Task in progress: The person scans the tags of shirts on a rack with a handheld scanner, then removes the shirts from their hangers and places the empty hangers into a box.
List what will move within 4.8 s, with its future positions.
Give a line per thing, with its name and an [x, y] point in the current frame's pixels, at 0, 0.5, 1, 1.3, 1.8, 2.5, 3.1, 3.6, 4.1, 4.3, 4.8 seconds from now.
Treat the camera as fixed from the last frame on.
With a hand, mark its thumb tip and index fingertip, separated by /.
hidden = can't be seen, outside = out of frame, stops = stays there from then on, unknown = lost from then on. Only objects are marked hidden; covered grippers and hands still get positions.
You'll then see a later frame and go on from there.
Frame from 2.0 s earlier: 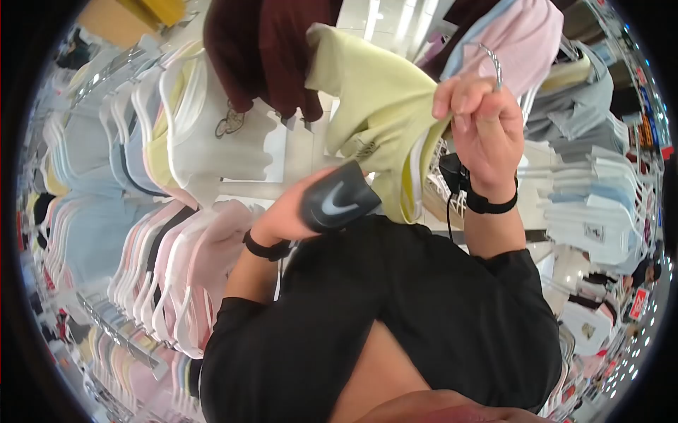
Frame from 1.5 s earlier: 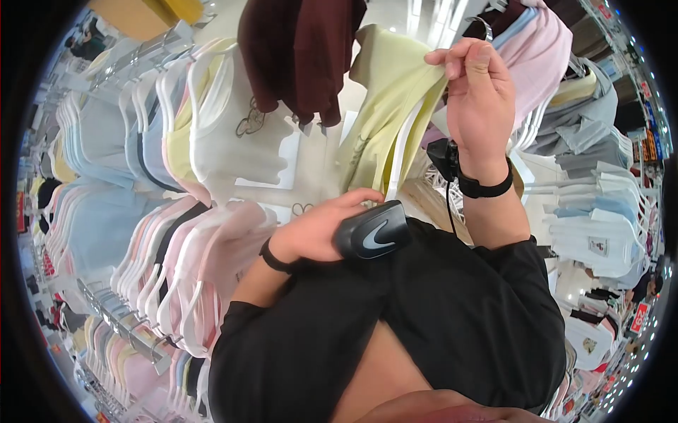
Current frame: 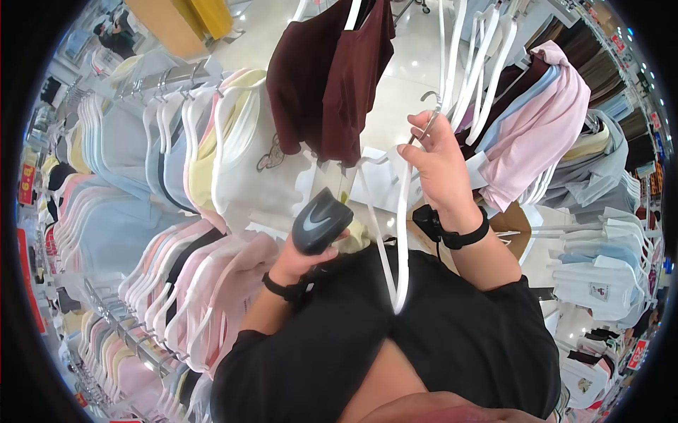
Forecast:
black handheld scanner: [320, 222] [326, 221] [344, 222] [328, 220] [316, 228] [315, 225] [379, 235] [352, 218] [350, 229] [348, 233] [343, 227]
pale yellow shirt: [355, 235] [365, 227] [372, 238] [365, 232] [358, 229] [349, 235] [380, 229] [492, 252] [579, 140] [522, 134] [521, 125]
white plastic hanger: [403, 222] [399, 223] [390, 230] [404, 206] [419, 95] [416, 48] stops
left hand: [334, 256]/[332, 211] [341, 255]/[341, 213] [351, 256]/[352, 208] [339, 254]/[338, 209] [329, 258]/[327, 219] [327, 255]/[325, 218] [380, 273]/[403, 232] [367, 254]/[380, 214] [367, 263]/[376, 220] [364, 265]/[372, 221] [355, 260]/[352, 219]
right hand: [400, 149]/[411, 119] [392, 164]/[412, 122] [385, 194]/[384, 152] [407, 160]/[404, 113] [428, 19]/outside [439, 47]/[450, 22] [390, 236]/[385, 213] [549, 227]/[537, 212] unknown

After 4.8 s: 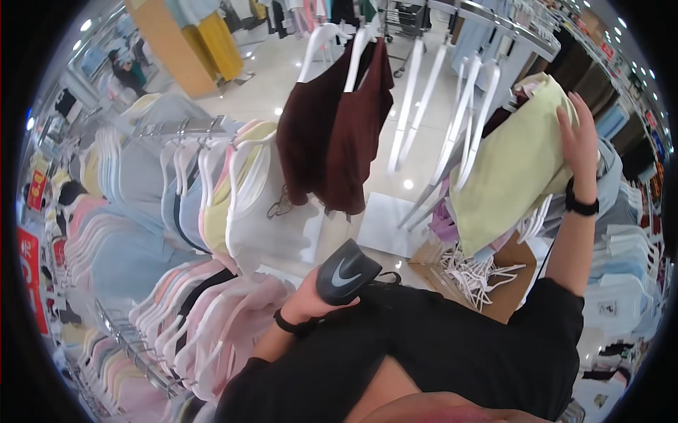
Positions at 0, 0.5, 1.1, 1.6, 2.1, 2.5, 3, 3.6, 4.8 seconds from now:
black handheld scanner: [346, 273] [327, 263] [318, 269] [327, 267] [327, 267] [326, 275] [323, 272] [361, 276] [341, 269]
maroon shirt: [358, 132] [358, 132] [347, 141] [357, 168] [355, 202] [354, 247] [357, 253] [421, 265] [531, 162]
left hand: [357, 302]/[354, 265] [344, 289]/[334, 262] [334, 292]/[326, 271] [343, 292]/[333, 271] [344, 290]/[332, 265] [343, 296]/[331, 243] [341, 303]/[344, 269] [372, 307]/[385, 271] [356, 294]/[348, 266]
right hand: [562, 107]/[569, 93] [327, 193]/[353, 128] [321, 127]/[351, 93] [340, 161]/[359, 160] [351, 168]/[362, 169] [346, 240]/[356, 233] [391, 288]/[386, 284] [459, 298]/[456, 288] [474, 215]/[471, 191]

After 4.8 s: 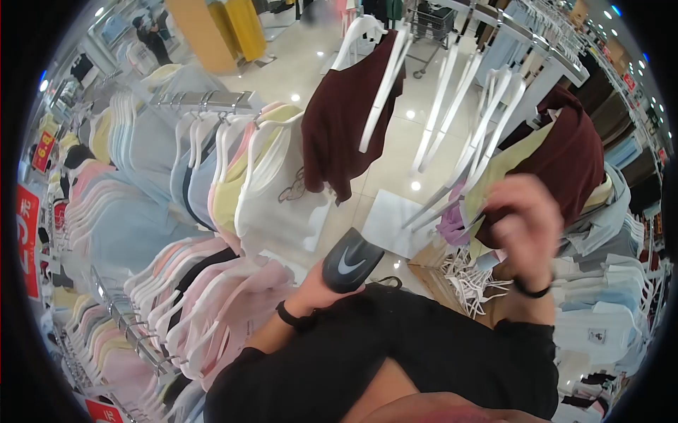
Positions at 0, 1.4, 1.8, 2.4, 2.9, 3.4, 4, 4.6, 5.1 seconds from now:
black handheld scanner: [351, 261] [314, 267] [319, 265] [320, 262] [322, 275] [346, 275] [404, 307] [379, 280] [405, 288]
maroon shirt: [344, 122] [352, 122] [354, 132] [342, 169] [348, 241] [377, 257] [425, 275] [573, 204] [541, 183]
left hand: [363, 288]/[358, 259] [329, 289]/[323, 271] [332, 288]/[328, 268] [332, 285]/[329, 265] [338, 299]/[330, 240] [354, 305]/[363, 270] [399, 329]/[435, 288] [392, 303]/[393, 286] [416, 310]/[405, 290]
right hand: [495, 223]/[495, 199] [318, 124]/[339, 120] [330, 132]/[343, 133] [343, 142]/[357, 146] [339, 232]/[357, 223] [408, 299]/[407, 293] [430, 319]/[429, 299] [652, 173]/[653, 146] [595, 122]/[589, 108]

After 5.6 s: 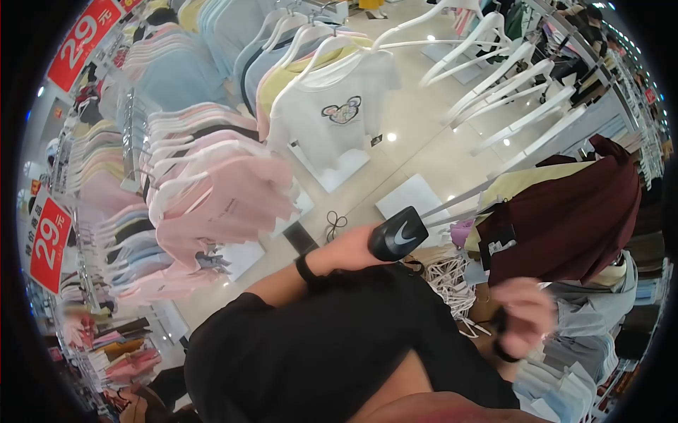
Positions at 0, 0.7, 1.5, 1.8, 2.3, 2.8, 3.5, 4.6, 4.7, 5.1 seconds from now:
black handheld scanner: [397, 235] [319, 249] [239, 267] [213, 275] [205, 282] stops
pink printed T-shirt: [228, 206] [228, 206] [228, 206] [228, 206] [228, 206] [207, 219] [202, 221] [214, 219] stops
left hand: [394, 261]/[395, 233] [323, 267]/[312, 253] [244, 287]/[236, 270] [221, 292]/[215, 278] [213, 295]/[206, 285] [215, 293]/[210, 281] [218, 294]/[211, 286] [213, 295]/[208, 282] stops
right hand: [507, 339]/[506, 313] [387, 262]/[397, 266] [374, 283]/[377, 286] [358, 271]/[367, 273] [317, 248]/[324, 251] [230, 190]/[223, 167] [227, 181]/[229, 158] [250, 192]/[254, 183] stops

